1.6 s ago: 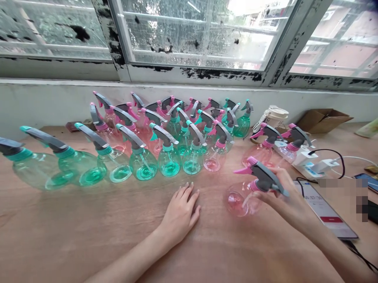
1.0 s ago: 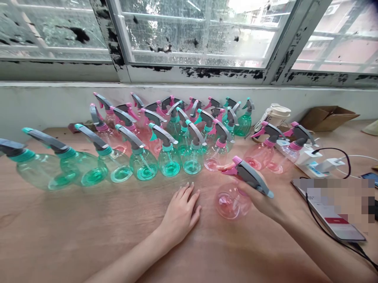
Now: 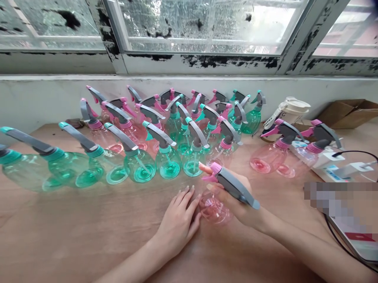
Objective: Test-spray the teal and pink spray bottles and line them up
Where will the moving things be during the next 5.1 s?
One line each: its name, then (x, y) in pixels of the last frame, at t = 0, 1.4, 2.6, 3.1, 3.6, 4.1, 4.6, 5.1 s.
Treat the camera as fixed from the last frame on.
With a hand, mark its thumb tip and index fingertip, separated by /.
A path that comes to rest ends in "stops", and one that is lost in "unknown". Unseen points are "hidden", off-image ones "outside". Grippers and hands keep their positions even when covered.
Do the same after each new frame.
pink spray bottle: (220, 200) (222, 200) (225, 204) stops
right hand: (211, 189)/(203, 172) (210, 189)/(211, 190) (217, 191)/(211, 188) (217, 191)/(207, 181) (218, 192)/(219, 196) (216, 191)/(209, 180) (217, 188)/(209, 181) (216, 185)/(222, 194)

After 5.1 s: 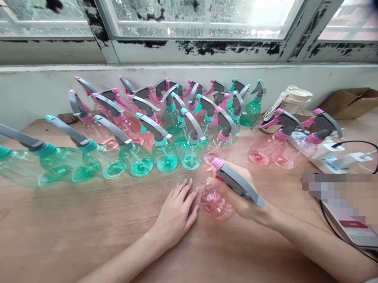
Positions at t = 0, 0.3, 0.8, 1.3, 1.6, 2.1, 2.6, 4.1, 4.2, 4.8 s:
pink spray bottle: (221, 196) (222, 196) (221, 193) (253, 158) (249, 146) (250, 140) stops
pink spray bottle: (269, 145) (269, 145) (269, 145) (269, 145) (269, 145) (269, 145) (270, 143) (227, 204) (230, 205) (251, 189)
right hand: (212, 178)/(218, 187) (210, 189)/(206, 175) (211, 197)/(213, 178) (245, 156)/(259, 161) (240, 143)/(250, 145) (255, 145)/(260, 136) (269, 134)/(275, 135) (223, 196)/(216, 171) (220, 200)/(216, 164) (244, 187)/(228, 173)

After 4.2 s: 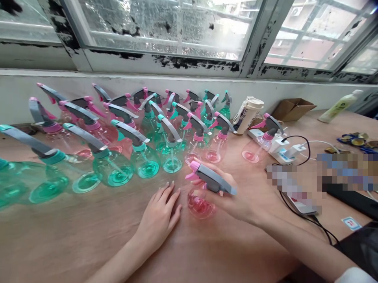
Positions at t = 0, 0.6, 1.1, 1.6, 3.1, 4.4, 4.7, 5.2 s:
pink spray bottle: (204, 197) (225, 180) (221, 176) (222, 177) stops
left hand: (178, 205)/(181, 193) (181, 202)/(183, 190) (196, 195)/(197, 183) stops
right hand: (196, 194)/(191, 163) (217, 181)/(202, 170) (214, 173)/(205, 166) (210, 167)/(216, 172) (211, 170)/(206, 163) (211, 170)/(210, 167) (213, 168)/(208, 162) (210, 167)/(219, 170)

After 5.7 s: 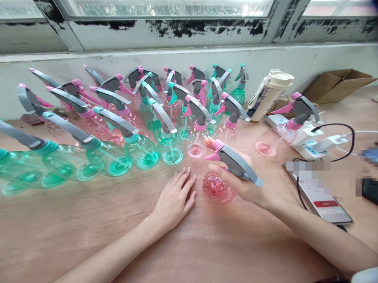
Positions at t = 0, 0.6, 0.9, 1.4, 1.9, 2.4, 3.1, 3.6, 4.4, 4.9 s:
pink spray bottle: (223, 180) (224, 181) (224, 183) (219, 185) (254, 159) (252, 138) stops
pale pink spray bottle: (280, 135) (280, 135) (280, 135) (280, 135) (280, 135) (280, 135) (285, 138) (320, 153) (287, 214) hidden
left hand: (195, 192)/(196, 177) (195, 191)/(196, 178) (194, 192)/(196, 178) (194, 193)/(195, 179) (195, 193)/(196, 180) (194, 193)/(196, 180) (193, 191)/(195, 178) (192, 191)/(195, 178) (189, 190)/(192, 180) (161, 193)/(167, 188)
right hand: (211, 167)/(205, 148) (208, 167)/(217, 174) (209, 171)/(213, 173) (209, 180)/(211, 166) (250, 157)/(267, 161) (246, 132)/(255, 133) (282, 129)/(301, 126) (313, 132)/(312, 134) (219, 183)/(219, 171) (194, 212)/(179, 163)

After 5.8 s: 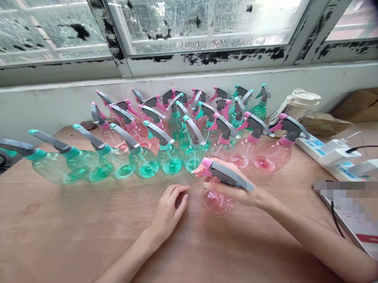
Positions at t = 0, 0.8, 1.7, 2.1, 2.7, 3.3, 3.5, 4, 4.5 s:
right hand: (206, 188)/(196, 176) (206, 183)/(206, 181) (207, 182)/(207, 178) (209, 183)/(200, 169) (208, 188)/(210, 187) (211, 186)/(201, 179) (209, 188)/(207, 185) (209, 190)/(201, 179) (212, 187)/(199, 179)

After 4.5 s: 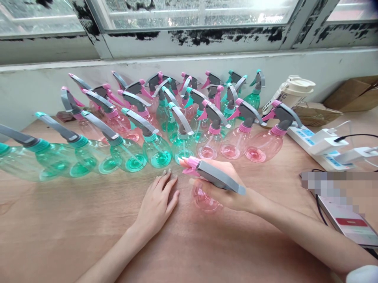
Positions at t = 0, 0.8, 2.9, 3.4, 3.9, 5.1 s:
pale pink spray bottle: (210, 190) (210, 193) (311, 160) (302, 155) (295, 151) hidden
left hand: (177, 191)/(178, 183) (176, 192)/(178, 179) (175, 191)/(176, 179) (175, 191)/(176, 180) (174, 195)/(176, 184) (37, 184)/outside
right hand: (196, 182)/(183, 174) (193, 183)/(189, 177) (299, 146)/(297, 148) unknown

